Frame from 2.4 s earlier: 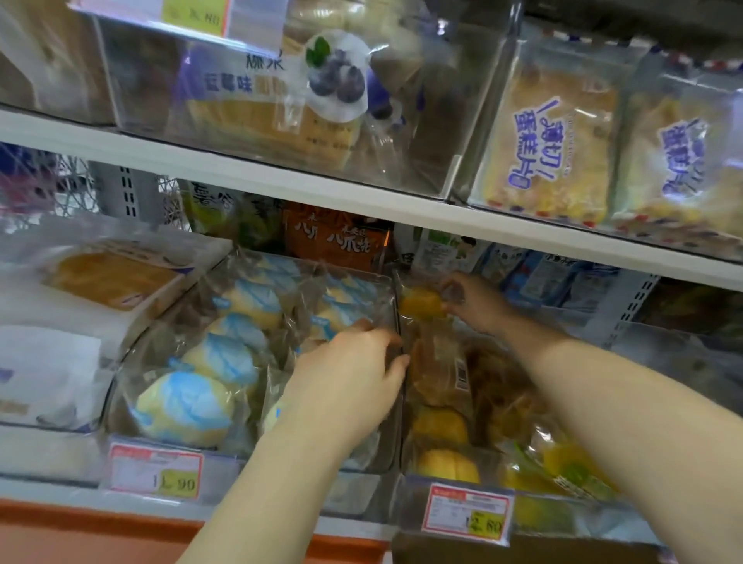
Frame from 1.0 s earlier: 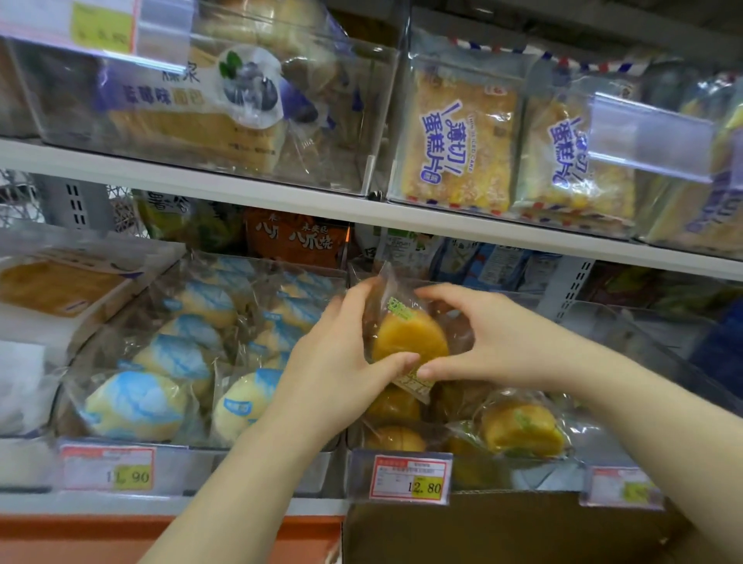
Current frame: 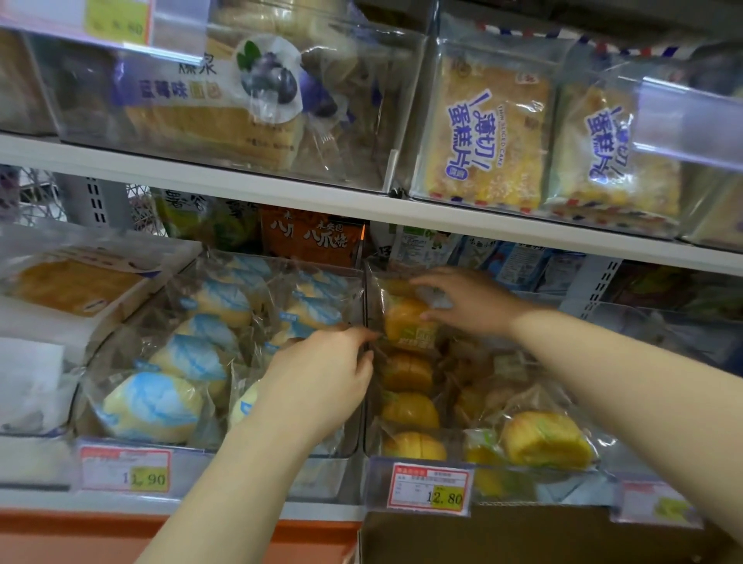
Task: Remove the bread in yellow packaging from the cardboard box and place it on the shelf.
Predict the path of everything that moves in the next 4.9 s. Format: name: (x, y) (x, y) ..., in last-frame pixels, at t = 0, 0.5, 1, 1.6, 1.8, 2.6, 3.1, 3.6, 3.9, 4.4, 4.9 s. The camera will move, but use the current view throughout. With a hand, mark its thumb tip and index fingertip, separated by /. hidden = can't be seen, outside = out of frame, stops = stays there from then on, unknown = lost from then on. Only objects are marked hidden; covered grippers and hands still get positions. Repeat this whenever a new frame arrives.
yellow cake in clear wrapper: (493, 372) (513, 368) (462, 340) (446, 316) (414, 327) (409, 345) (409, 345) (409, 345) (409, 345) (409, 345) hidden
yellow cake in clear wrapper: (546, 440) (546, 440) (546, 440) (546, 440) (546, 440) (546, 440) (507, 397) (425, 371) (421, 398) (422, 389) (422, 389)
left hand: (369, 338)/(379, 322) (421, 349)/(432, 317) (433, 346)/(430, 302) (380, 323)/(382, 288) (366, 347)/(383, 340) (379, 341)/(382, 335) (440, 360)/(443, 307) (388, 352)/(389, 311) (399, 371)/(401, 337) (504, 473)/(499, 456) outside
right hand: (416, 314)/(403, 275) (502, 383)/(496, 323) (487, 270)/(457, 323) (442, 335)/(446, 277) (409, 337)/(415, 286) (470, 345)/(466, 298) (523, 385)/(507, 352) (417, 350)/(398, 314) (413, 381)/(391, 347) (574, 501)/(549, 479) outside

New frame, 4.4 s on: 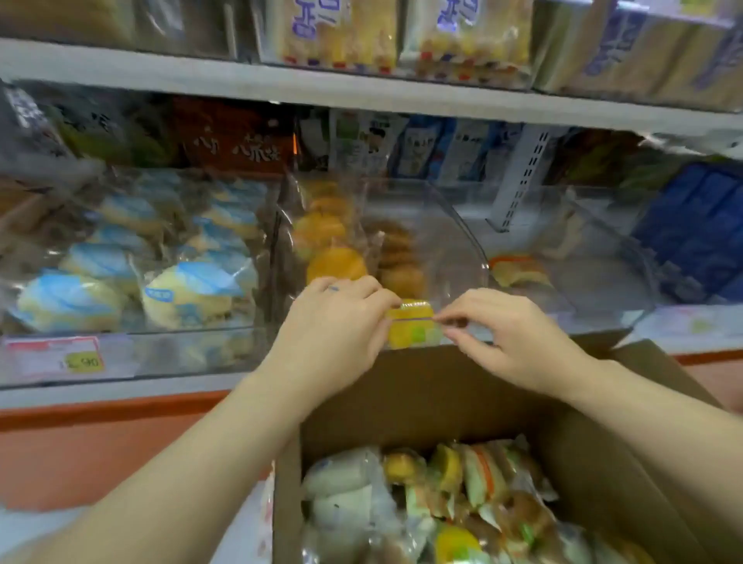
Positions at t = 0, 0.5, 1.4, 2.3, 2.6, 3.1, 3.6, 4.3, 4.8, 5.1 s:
yellow cake in clear wrapper: (446, 467) (455, 466) (463, 464) (473, 503) (466, 481) (466, 485) (482, 477) outside (477, 167) (455, 188)
yellow cake in clear wrapper: (456, 544) (456, 544) (456, 544) (461, 562) (471, 554) (482, 555) (508, 541) (682, 438) (463, 264) (445, 265)
yellow cake in clear wrapper: (402, 467) (472, 469) (417, 470) (441, 529) (447, 538) (440, 537) (459, 517) (592, 366) (358, 170) (351, 145)
yellow cake in clear wrapper: hidden outside outside outside outside outside outside (617, 486) (405, 266) (390, 229)
left hand: (387, 317)/(391, 309) (464, 479)/(469, 463) (392, 492)/(398, 475) (437, 538)/(432, 531) (443, 552)/(446, 541) outside (444, 539)/(444, 536) (515, 387)/(519, 390) (356, 242)/(350, 235) (357, 213)/(352, 205)
right hand: (443, 329)/(432, 320) (527, 479)/(510, 464) (472, 491)/(477, 491) (467, 551)/(468, 547) (469, 524)/(473, 521) (473, 522)/(478, 522) (487, 499)/(488, 493) (630, 332)/(644, 330) (478, 201)/(479, 202) (476, 217)/(469, 215)

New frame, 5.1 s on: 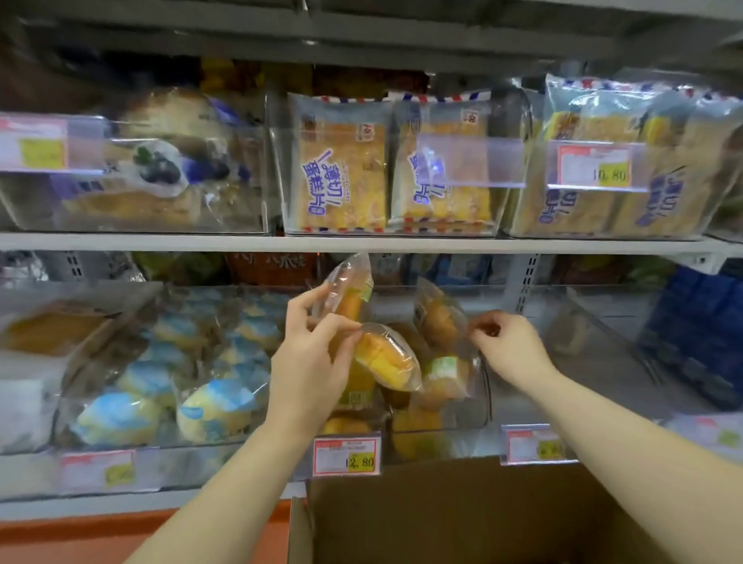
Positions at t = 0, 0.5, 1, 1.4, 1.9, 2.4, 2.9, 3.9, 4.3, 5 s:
yellow cake in clear wrapper: (439, 320) (422, 311) (376, 331) (376, 331) (386, 340) (385, 309) (379, 306) hidden hidden hidden
yellow cake in clear wrapper: (443, 378) (438, 388) (430, 393) (430, 393) (430, 393) (430, 393) (430, 393) (400, 306) (399, 314) (392, 317)
yellow cake in clear wrapper: (351, 294) (350, 304) (303, 287) (294, 301) (304, 311) (298, 311) (301, 307) stops
yellow cake in clear wrapper: (384, 358) (370, 363) (320, 349) (328, 367) (366, 399) (360, 396) stops
left hand: (361, 337)/(357, 330) (334, 340)/(329, 330) (288, 321)/(286, 316) (296, 337)/(291, 325) (368, 371)/(338, 362) (372, 378)/(350, 331) (368, 377)/(350, 322) (368, 378)/(347, 330) stops
right hand: (471, 330)/(465, 327) (461, 291)/(456, 297) (445, 323)/(443, 322) (448, 313)/(447, 315) (405, 319)/(428, 316) (418, 307)/(411, 275) (399, 313)/(394, 288) (412, 314)/(406, 279) (406, 330)/(397, 285) (400, 338)/(397, 291)

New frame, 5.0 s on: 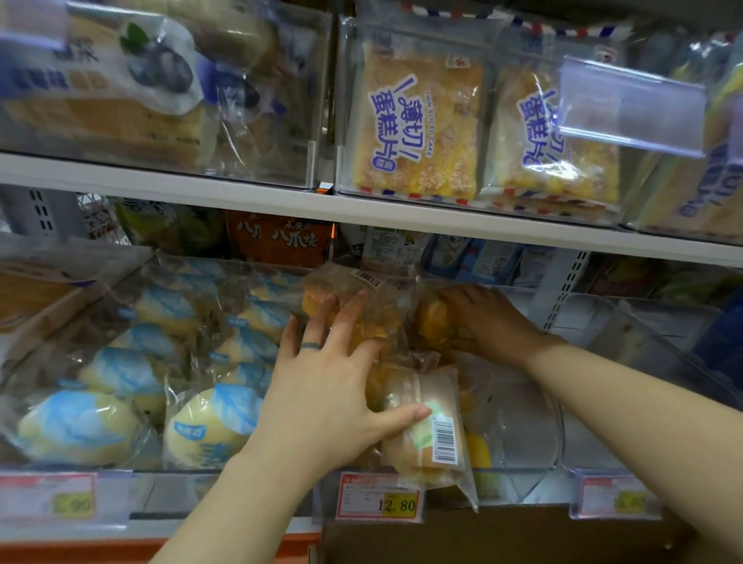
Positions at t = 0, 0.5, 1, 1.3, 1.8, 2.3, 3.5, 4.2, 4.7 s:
yellow cake in clear wrapper: (338, 295) (339, 293) (501, 340) (476, 324) (442, 336) (445, 321) hidden hidden hidden
yellow cake in clear wrapper: (423, 427) (419, 429) (445, 444) (442, 441) (436, 439) (434, 437) (460, 408) (489, 377) (472, 363)
left hand: (431, 405)/(389, 330) (429, 408)/(382, 342) (456, 438)/(456, 424) (463, 459)/(462, 367) (464, 458)/(463, 363) (457, 463)/(461, 367) (495, 437)/(443, 308) (480, 404)/(451, 318) (430, 368)/(459, 306)
right hand: (438, 343)/(436, 286) (388, 297)/(374, 277) (544, 288)/(540, 300) (529, 274)/(527, 282) (462, 345)/(419, 297) (452, 335)/(468, 295) (492, 417)/(459, 341) (515, 365)/(499, 323) (477, 380)/(471, 289)

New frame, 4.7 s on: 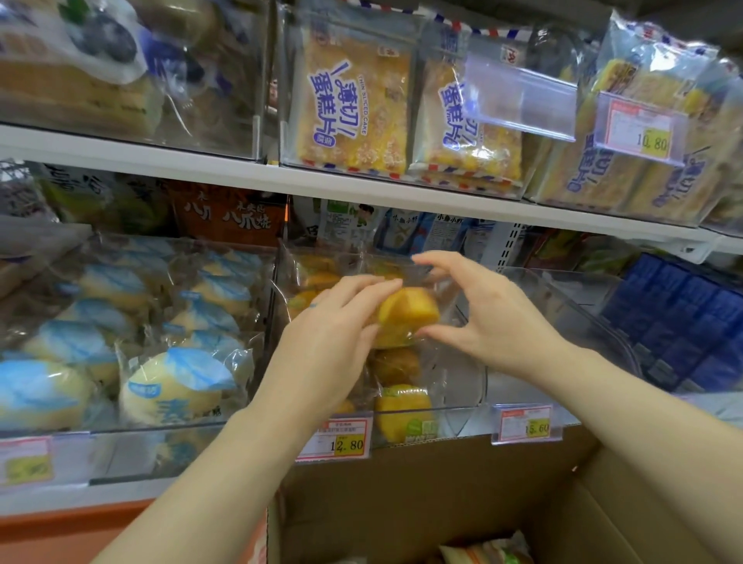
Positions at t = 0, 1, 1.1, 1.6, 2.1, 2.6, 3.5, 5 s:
yellow cake in clear wrapper: hidden (329, 344) (329, 344) (350, 365) (321, 374) (327, 374) (335, 376) (338, 373)
yellow cake in clear wrapper: (405, 314) (404, 331) (412, 326) (406, 325) (400, 324) (394, 323) stops
left hand: (372, 322)/(395, 268) (273, 373)/(288, 331) (282, 354)/(293, 316) (290, 313)/(298, 283) (272, 289)/(305, 275) (338, 377)/(326, 308) (339, 388)/(332, 293) (343, 381)/(326, 298)
right hand: (411, 331)/(405, 253) (412, 334)/(409, 292) (423, 329)/(423, 289) (359, 365)/(352, 314) (323, 374)/(317, 323) (331, 341)/(336, 278) (347, 304)/(344, 310) (303, 300)/(298, 265)

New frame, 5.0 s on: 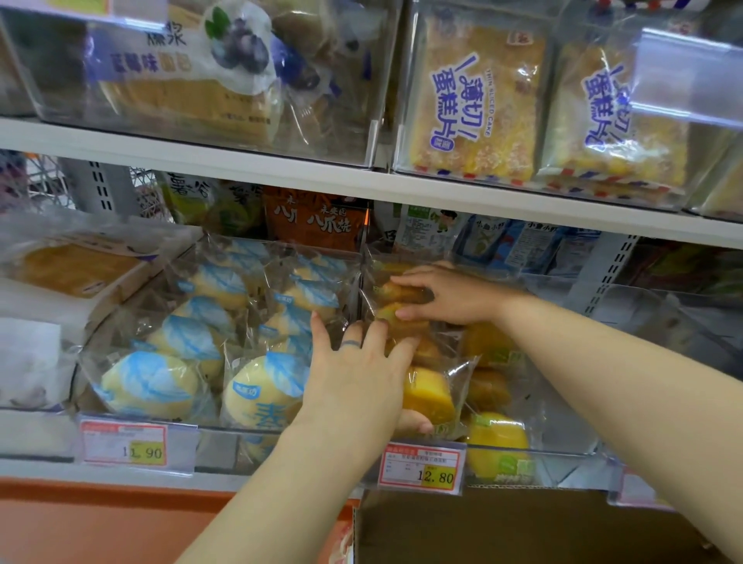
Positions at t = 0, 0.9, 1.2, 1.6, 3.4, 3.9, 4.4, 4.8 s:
yellow cake in clear wrapper: (427, 395) (428, 399) (425, 391) (443, 415) stops
left hand: (435, 407)/(418, 313) (437, 412)/(418, 312) (435, 405)/(411, 307) (454, 460)/(435, 345) outside outside outside outside
right hand: (391, 312)/(385, 274) (441, 344)/(431, 335) (448, 325)/(437, 317) (542, 422)/(530, 388) unknown

